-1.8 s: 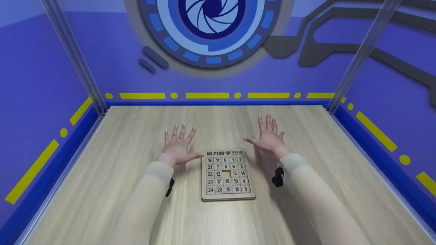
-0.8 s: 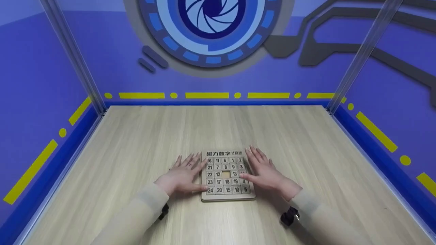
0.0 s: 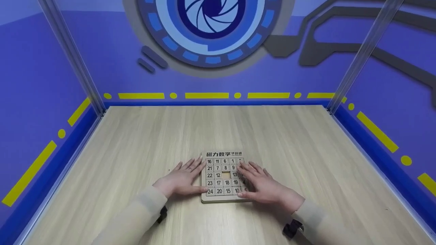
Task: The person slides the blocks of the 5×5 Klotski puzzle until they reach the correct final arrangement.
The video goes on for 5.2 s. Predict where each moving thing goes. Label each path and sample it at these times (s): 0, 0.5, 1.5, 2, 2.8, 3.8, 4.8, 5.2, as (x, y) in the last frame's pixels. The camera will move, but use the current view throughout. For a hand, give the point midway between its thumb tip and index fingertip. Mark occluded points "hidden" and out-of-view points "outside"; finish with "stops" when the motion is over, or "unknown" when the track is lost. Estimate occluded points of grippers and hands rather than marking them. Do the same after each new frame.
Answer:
right hand: (240, 182) (238, 191) unknown

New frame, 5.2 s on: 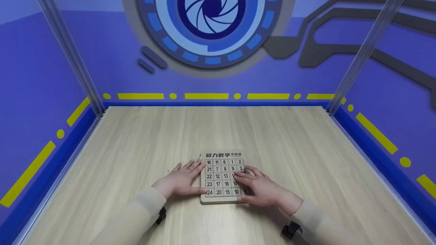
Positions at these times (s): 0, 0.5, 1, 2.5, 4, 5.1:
right hand: (238, 189) (239, 189) (248, 195) (246, 191) (248, 199) (243, 206)

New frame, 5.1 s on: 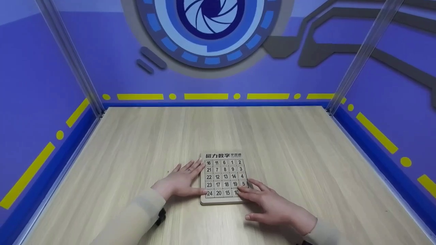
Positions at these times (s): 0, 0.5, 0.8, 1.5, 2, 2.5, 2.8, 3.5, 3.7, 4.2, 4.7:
wooden number tile 10: (236, 193) (238, 192) (241, 193) (245, 192) hidden hidden hidden hidden hidden hidden hidden
right hand: (243, 206) (245, 206) (248, 206) (253, 206) (236, 212) (232, 213) (237, 212) (242, 211) (238, 210) (225, 210) (229, 211)

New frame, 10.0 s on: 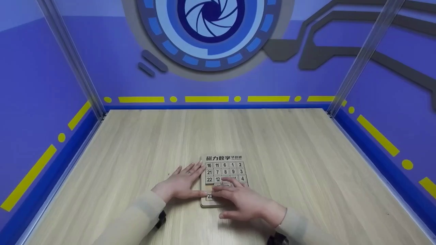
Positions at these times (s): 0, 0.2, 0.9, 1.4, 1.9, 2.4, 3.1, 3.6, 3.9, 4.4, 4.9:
right hand: (218, 205) (218, 197) (216, 196) (217, 203) (213, 197) (209, 188) (209, 190) (209, 195) (211, 191) (211, 179) unknown

